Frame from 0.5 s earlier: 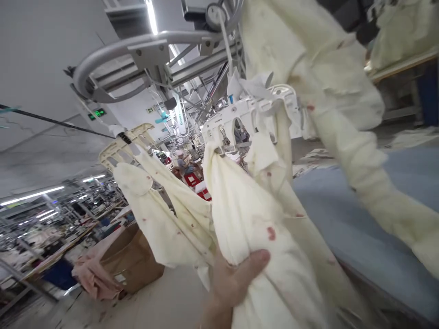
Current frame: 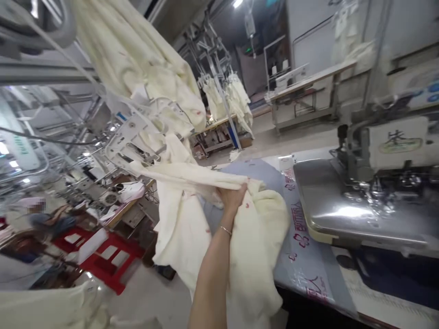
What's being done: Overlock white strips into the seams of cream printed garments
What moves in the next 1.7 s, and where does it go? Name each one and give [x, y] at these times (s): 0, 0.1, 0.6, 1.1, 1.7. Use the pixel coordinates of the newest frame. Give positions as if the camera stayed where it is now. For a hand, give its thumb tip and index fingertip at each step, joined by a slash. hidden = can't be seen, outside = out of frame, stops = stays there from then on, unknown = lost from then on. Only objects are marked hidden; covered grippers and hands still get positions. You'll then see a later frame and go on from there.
cream printed garment: [247, 224] [244, 222] [227, 209] [211, 218] [226, 229]
left hand: [247, 182]/[238, 179] [235, 179]/[228, 176] [225, 188]/[221, 189] [326, 257]/[355, 252] [370, 303]/[385, 270]

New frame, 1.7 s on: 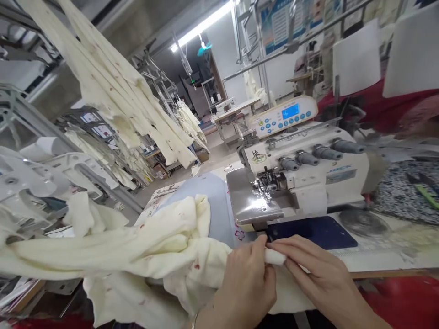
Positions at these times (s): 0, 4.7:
cream printed garment: [168, 249] [153, 236]
left hand: [264, 265]/[269, 238] [257, 211]/[251, 212]
right hand: [284, 255]/[269, 250] [296, 243]/[277, 229]

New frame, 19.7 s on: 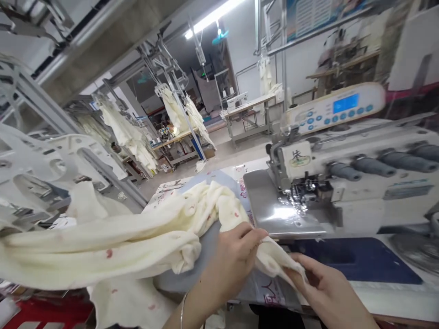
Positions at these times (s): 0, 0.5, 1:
cream printed garment: [175, 228] [186, 226] [218, 210]
left hand: [256, 236]/[269, 236] [278, 198]/[282, 198] [270, 228]/[296, 219]

